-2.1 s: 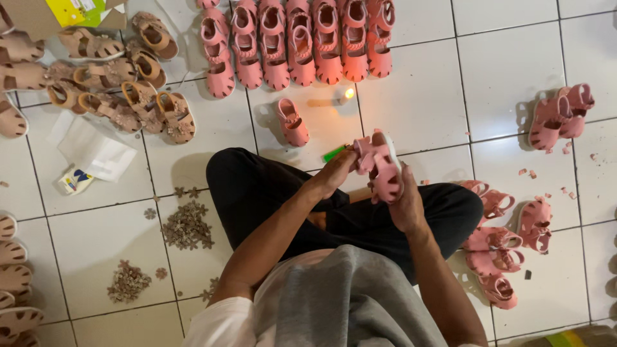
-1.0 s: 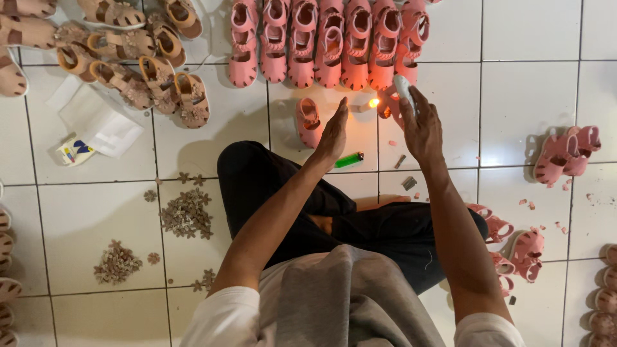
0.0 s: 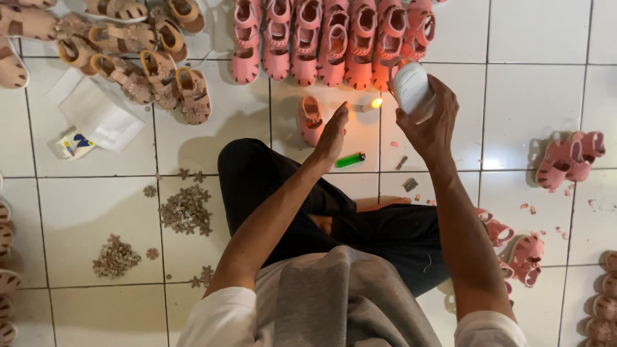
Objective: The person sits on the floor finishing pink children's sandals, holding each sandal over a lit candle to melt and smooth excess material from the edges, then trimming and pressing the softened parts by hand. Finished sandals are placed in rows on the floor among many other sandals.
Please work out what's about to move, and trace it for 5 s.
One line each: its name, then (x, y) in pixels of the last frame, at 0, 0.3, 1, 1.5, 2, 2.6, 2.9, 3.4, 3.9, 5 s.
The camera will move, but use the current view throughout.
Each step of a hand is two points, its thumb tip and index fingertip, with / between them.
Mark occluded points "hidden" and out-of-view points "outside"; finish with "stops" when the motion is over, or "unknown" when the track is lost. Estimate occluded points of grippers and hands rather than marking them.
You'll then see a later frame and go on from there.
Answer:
pink child's sandal with white sole: (409, 89) (393, 90) (393, 95) (371, 142) (374, 162) (365, 175) (373, 183) (396, 196) (399, 192) (353, 186)
left hand: (346, 106)/(347, 97) (340, 106)/(341, 98) (341, 108)/(343, 101) (372, 158)/(366, 162) (375, 170)/(374, 156) (344, 156)/(373, 164) (363, 187)/(375, 160) (387, 227)/(398, 175) (393, 226)/(397, 174) (336, 154)/(376, 166)
right hand: (400, 115)/(429, 78) (394, 112)/(410, 77) (400, 114)/(409, 82) (373, 166)/(401, 134) (394, 158)/(391, 163) (406, 167)/(401, 155) (401, 177)/(402, 167) (398, 194)/(409, 177) (402, 197)/(411, 173) (383, 210)/(381, 178)

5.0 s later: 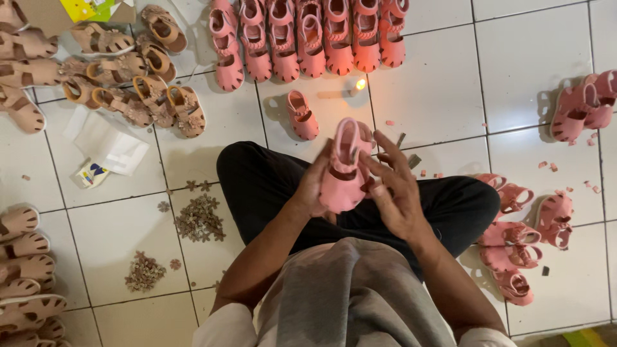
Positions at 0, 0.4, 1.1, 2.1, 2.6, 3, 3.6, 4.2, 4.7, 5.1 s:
pink child's sandal with white sole: (345, 168) (347, 177) (367, 165) (373, 162) (366, 164) (347, 160) (384, 153) outside outside outside
pink child's sandal with white sole: (302, 116) (302, 116) (302, 116) (301, 125) (328, 127) (319, 124) (374, 104) outside outside outside
left hand: (322, 139)/(364, 144) (323, 140)/(375, 162) (345, 151)/(366, 147) (262, 110)/(288, 99) (289, 108)/(331, 97) (298, 115)/(338, 108) (339, 94)/(363, 98) (321, 135)/(311, 86) (313, 138)/(306, 94) (314, 139)/(302, 92)
right hand: (372, 184)/(366, 153) (394, 170)/(402, 145) (373, 179)/(374, 154) (403, 159)/(390, 149) (393, 167)/(383, 151) (365, 171)/(373, 146) (383, 155)/(404, 122) outside outside outside

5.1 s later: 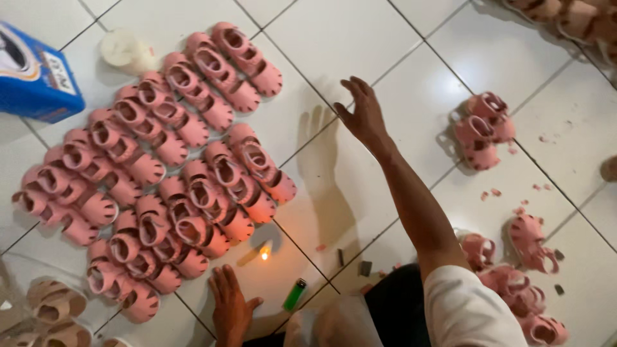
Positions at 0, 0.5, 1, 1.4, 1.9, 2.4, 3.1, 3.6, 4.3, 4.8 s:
pink child's sandal with white sole: (494, 116) (472, 115) (362, 225) (308, 309) (322, 292) (348, 280) (320, 248) (292, 238) (294, 234) (307, 231)
pink child's sandal with white sole: (476, 142) (468, 147) (357, 265) outside outside (242, 326) (236, 326) stops
left hand: (262, 298)/(225, 263) (256, 292)/(224, 263) (350, 311)/(321, 266) outside/(283, 323) outside/(260, 332) (201, 317)/(206, 305) (229, 293)/(224, 259) (234, 293)/(230, 259) (235, 297)/(233, 262) (234, 298)/(234, 263)
right hand: (334, 104)/(342, 78) (477, 129)/(481, 108) (369, 245)/(368, 230) (323, 340)/(327, 303) (335, 333)/(318, 312) (370, 319)/(349, 293) (321, 285)/(315, 248) (283, 274)/(285, 240) (286, 267)/(288, 234) (297, 281)/(303, 235)

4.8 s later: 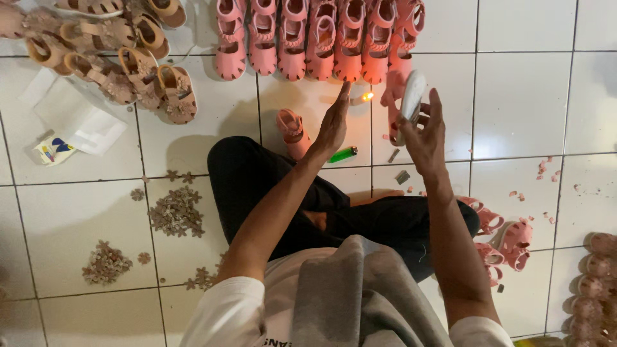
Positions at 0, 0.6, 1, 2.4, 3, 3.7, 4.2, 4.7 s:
pink child's sandal with white sole: (404, 104) (390, 89) (387, 90) (365, 179) (361, 174) (384, 194) (384, 196) (376, 178)
left hand: (346, 92)/(350, 76) (337, 91)/(341, 75) (339, 91)/(342, 73) (370, 183)/(374, 170) (349, 177)/(363, 155) (383, 238)/(389, 174) (382, 232)/(390, 175) (380, 202)/(384, 159)
right hand: (399, 116)/(429, 88) (388, 111)/(406, 74) (393, 111)/(402, 76) (400, 175)/(393, 184) (395, 176)/(399, 170) (388, 192)/(396, 182) (382, 196)/(394, 183) (384, 186)/(389, 169)

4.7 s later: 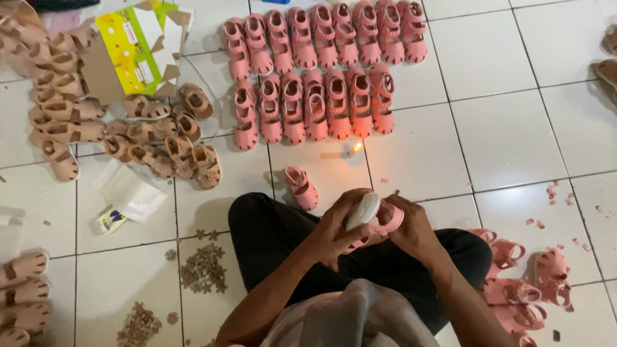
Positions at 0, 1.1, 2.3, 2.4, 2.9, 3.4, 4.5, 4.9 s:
pink child's sandal with white sole: (372, 216) (420, 162) stops
pink child's sandal with white sole: (301, 188) (300, 189) (393, 157) (387, 149) (379, 152) (375, 148) (377, 141) (373, 142)
left hand: (369, 230)/(370, 195) (306, 183)/(298, 171) (340, 152)/(339, 137) (339, 150)/(338, 137) (337, 153)/(338, 140) (339, 154)/(340, 141) (332, 153)/(332, 142) (331, 154)/(331, 142)
right hand: (380, 222)/(381, 206) (426, 188)/(432, 179) (408, 157)/(408, 142) (402, 152)/(401, 136) (391, 153)/(393, 138) (385, 151)/(387, 136) (386, 157)/(387, 128) (385, 159)/(383, 130)

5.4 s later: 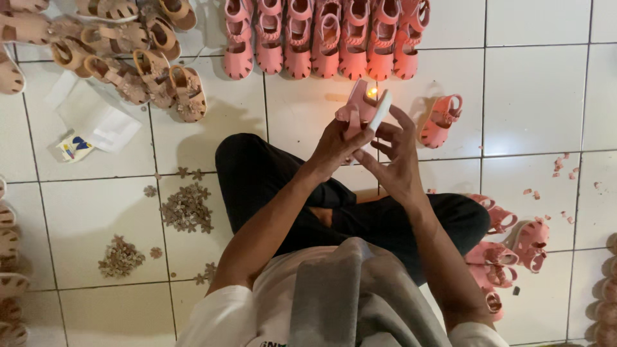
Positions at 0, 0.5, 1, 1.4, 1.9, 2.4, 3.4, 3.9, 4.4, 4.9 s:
pink child's sandal with white sole: (441, 121) (441, 121) (441, 121) (441, 121) (441, 121) (441, 121) (441, 121) (447, 117) (427, 152) (401, 204)
pink child's sandal with white sole: (363, 113) (372, 142) (369, 161) (371, 155) (390, 180) (395, 187) (380, 192) (339, 161) (334, 167) (326, 203)
left hand: (369, 133)/(367, 127) (374, 157)/(371, 141) (360, 159)/(375, 152) (359, 160)/(369, 146) (382, 211)/(388, 159) (387, 218)/(394, 161) (378, 210)/(387, 170) (322, 139)/(347, 144) (330, 129)/(356, 144) (343, 162)/(363, 179)
right hand: (357, 156)/(391, 109) (390, 137)/(385, 145) (399, 142)/(395, 152) (399, 160)/(404, 139) (393, 188)/(405, 161) (394, 189)/(405, 171) (383, 186)/(390, 178) (420, 126)/(461, 124) (428, 176)/(437, 140) (408, 221)/(399, 179)

